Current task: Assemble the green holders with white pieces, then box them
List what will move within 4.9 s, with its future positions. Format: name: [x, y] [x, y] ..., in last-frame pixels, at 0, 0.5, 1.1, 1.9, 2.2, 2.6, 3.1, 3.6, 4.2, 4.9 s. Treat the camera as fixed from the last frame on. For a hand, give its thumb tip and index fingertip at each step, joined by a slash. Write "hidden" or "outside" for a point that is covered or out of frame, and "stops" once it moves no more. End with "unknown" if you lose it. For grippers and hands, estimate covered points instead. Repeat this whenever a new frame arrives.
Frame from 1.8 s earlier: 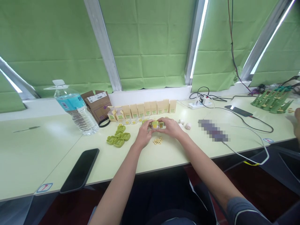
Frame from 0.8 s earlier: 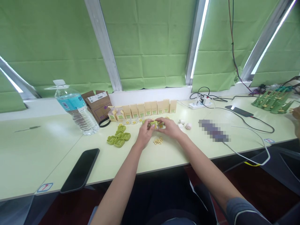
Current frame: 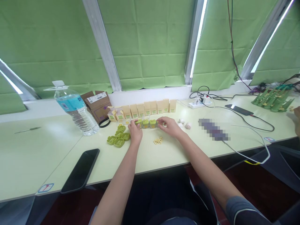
left hand: [138, 125]/[138, 121] [139, 126]/[140, 124] [142, 124]/[147, 123] [162, 138]/[160, 139] [164, 141]/[158, 140] [162, 136]/[156, 136] [155, 125]/[151, 129] [156, 126]/[155, 126] [156, 128]/[154, 128] [129, 139]/[129, 133]
right hand: [160, 125]/[157, 122] [160, 126]/[157, 124] [160, 126]/[156, 125] [160, 130]/[156, 129] [160, 129]/[157, 129] [159, 129]/[156, 130] [158, 130]/[157, 130] [156, 128]/[155, 127] [157, 129]/[156, 129] [156, 129]/[156, 129]

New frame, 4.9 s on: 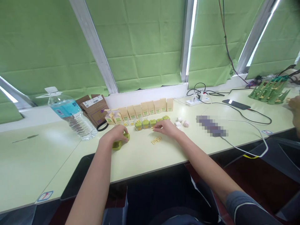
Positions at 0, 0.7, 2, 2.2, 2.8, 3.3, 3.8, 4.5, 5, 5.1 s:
green square holder: [126, 136] [149, 123] [152, 126] [153, 126] [153, 127] [154, 127] [154, 127] [153, 127] stops
left hand: [127, 141]/[127, 135] [153, 126]/[152, 121] [150, 126]/[148, 124] [152, 126]/[150, 123] [154, 129]/[154, 123] [154, 130]/[154, 123] [155, 130]/[154, 123] [153, 128]/[152, 123] [152, 128]/[150, 123] [151, 127]/[150, 122]
right hand: [154, 130]/[154, 130] [155, 125]/[154, 124] [155, 127]/[153, 125] [155, 127]/[153, 126] [155, 127]/[154, 129] [155, 128]/[155, 131] [153, 129]/[154, 130] [154, 127]/[153, 126] [155, 125]/[154, 124] [155, 124]/[154, 122]

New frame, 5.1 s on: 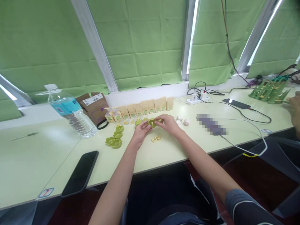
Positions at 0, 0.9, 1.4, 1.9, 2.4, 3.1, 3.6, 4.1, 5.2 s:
white round piece: [187, 122] [187, 122] [187, 122] [187, 122] [187, 122] [187, 122] [187, 122] [187, 122] [182, 118]
left hand: [152, 125]/[150, 121] [155, 126]/[153, 123] [155, 126]/[153, 124] [155, 127]/[153, 125] [155, 128]/[153, 127] [155, 127]/[152, 125] [155, 128]/[152, 125] [155, 129]/[153, 126] [155, 130]/[152, 123]
right hand: [155, 122]/[154, 120] [154, 127]/[155, 124] [155, 127]/[154, 126] [156, 128]/[154, 127] [156, 128]/[155, 128] [155, 128]/[154, 126] [156, 129]/[155, 126] [156, 129]/[155, 127] [179, 117]/[179, 116]

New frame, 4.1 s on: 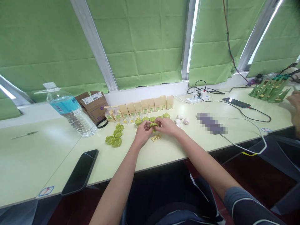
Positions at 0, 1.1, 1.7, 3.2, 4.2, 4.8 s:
white round piece: [186, 121] [182, 117] [180, 112] [154, 121] [154, 122] [153, 124]
right hand: [156, 128]/[155, 126] [179, 116]/[179, 115] [176, 113]/[178, 112] [154, 124]/[154, 119] [154, 125]/[152, 121] [152, 126]/[150, 121]

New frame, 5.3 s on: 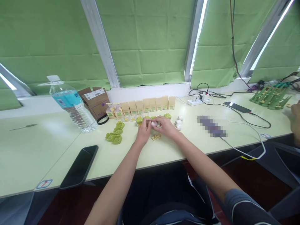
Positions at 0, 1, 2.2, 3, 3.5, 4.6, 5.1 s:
left hand: [151, 122]/[151, 122] [156, 126]/[154, 119] [154, 127]/[153, 120] stops
right hand: [153, 126]/[150, 122] [153, 123]/[154, 121] [154, 123]/[150, 123] [159, 122]/[155, 121] [150, 112]/[146, 112] [148, 112]/[148, 112] [155, 109]/[154, 110]

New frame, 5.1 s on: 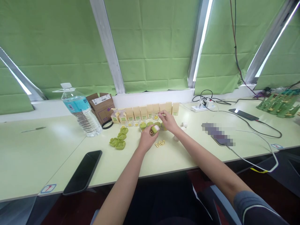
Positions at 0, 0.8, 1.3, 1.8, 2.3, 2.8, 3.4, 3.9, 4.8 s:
small clear plastic case: [157, 117] [163, 123] [163, 125] [162, 127] [161, 128] [160, 129] [160, 129] [158, 128] [159, 131]
right hand: [160, 115]/[159, 116] [164, 120]/[163, 119] [163, 122]/[161, 123] [161, 124]/[159, 125] [160, 125]/[158, 126] [159, 126]/[158, 127] [159, 126]/[159, 126] [158, 129]/[158, 122] [158, 135]/[160, 128]

